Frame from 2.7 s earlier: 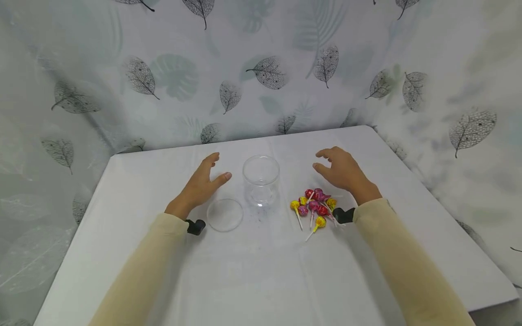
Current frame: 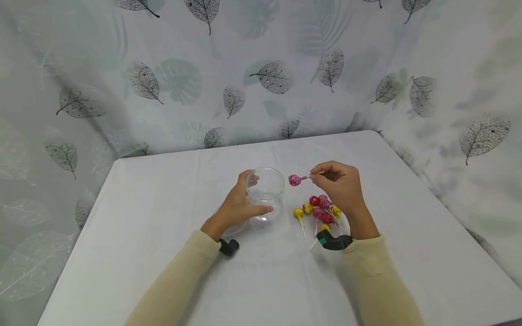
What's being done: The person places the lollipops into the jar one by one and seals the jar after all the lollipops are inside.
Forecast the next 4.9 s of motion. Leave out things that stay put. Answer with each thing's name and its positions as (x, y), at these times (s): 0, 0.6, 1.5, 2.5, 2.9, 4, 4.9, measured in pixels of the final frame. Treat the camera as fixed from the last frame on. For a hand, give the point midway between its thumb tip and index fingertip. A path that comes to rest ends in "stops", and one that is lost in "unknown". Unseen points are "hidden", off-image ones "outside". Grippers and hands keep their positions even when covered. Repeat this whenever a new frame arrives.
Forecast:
pink lollipop: (298, 179) (288, 177) (279, 181) (277, 191) (277, 192) (264, 202) (264, 202)
right hand: (315, 174) (303, 172) (292, 174) (284, 182) (283, 185) (301, 197) (299, 214)

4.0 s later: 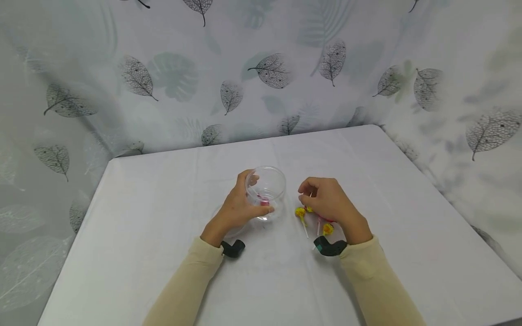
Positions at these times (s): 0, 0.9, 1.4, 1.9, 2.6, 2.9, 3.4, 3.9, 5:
yellow lollipop: (301, 215) (298, 211) (297, 210) (296, 209) (304, 186) (304, 182) (300, 178) (291, 177) (278, 186)
right hand: (303, 196) (301, 213) (303, 210) (300, 206) (312, 183) (312, 176) (309, 168) (303, 170) (289, 178)

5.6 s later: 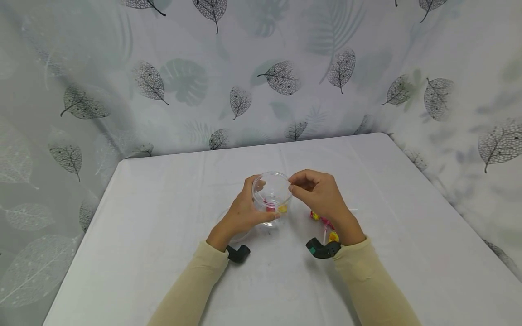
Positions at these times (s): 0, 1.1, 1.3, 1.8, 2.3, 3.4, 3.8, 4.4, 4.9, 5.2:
pink lollipop: hidden (336, 209) (336, 209) (336, 209) (336, 209) (337, 206) (336, 203) (335, 195) (331, 187) (329, 186)
right hand: (293, 185) (330, 181) (340, 186) (353, 205) (353, 211) (355, 203) (354, 200) (355, 190) (350, 182) (348, 180)

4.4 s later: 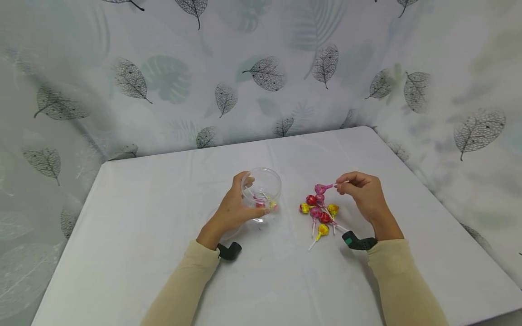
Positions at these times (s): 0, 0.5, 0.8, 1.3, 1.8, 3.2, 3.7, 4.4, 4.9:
pink lollipop: (322, 188) (318, 181) (316, 180) (310, 176) (305, 175) (279, 182) (274, 187) (271, 192) (262, 210)
right hand: (341, 183) (336, 175) (334, 174) (330, 170) (325, 167) (297, 174) (289, 179) (284, 183) (287, 177)

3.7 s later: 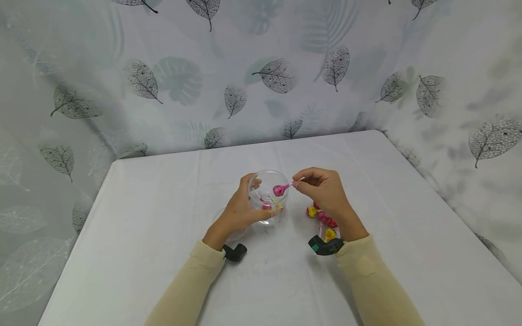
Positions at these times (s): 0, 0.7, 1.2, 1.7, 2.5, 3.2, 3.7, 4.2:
pink lollipop: (281, 189) (279, 194) (269, 212) hidden hidden hidden hidden hidden
right hand: (297, 182) (292, 185) (295, 180) (309, 177) (339, 195) (350, 226) (349, 232) (350, 230)

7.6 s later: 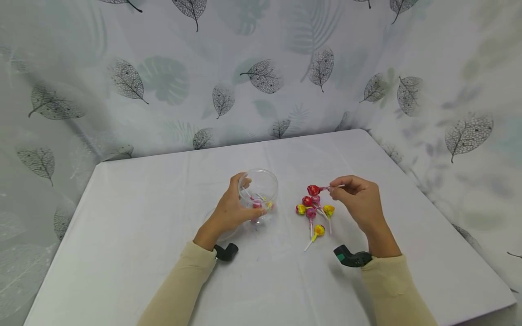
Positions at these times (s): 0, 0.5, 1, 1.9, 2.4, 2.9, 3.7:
red lollipop: (316, 190) (309, 185) (302, 179) (282, 177) (273, 182) (270, 189) (263, 216)
right hand: (333, 185) (326, 180) (319, 175) (299, 173) (288, 177) (283, 181) (297, 175)

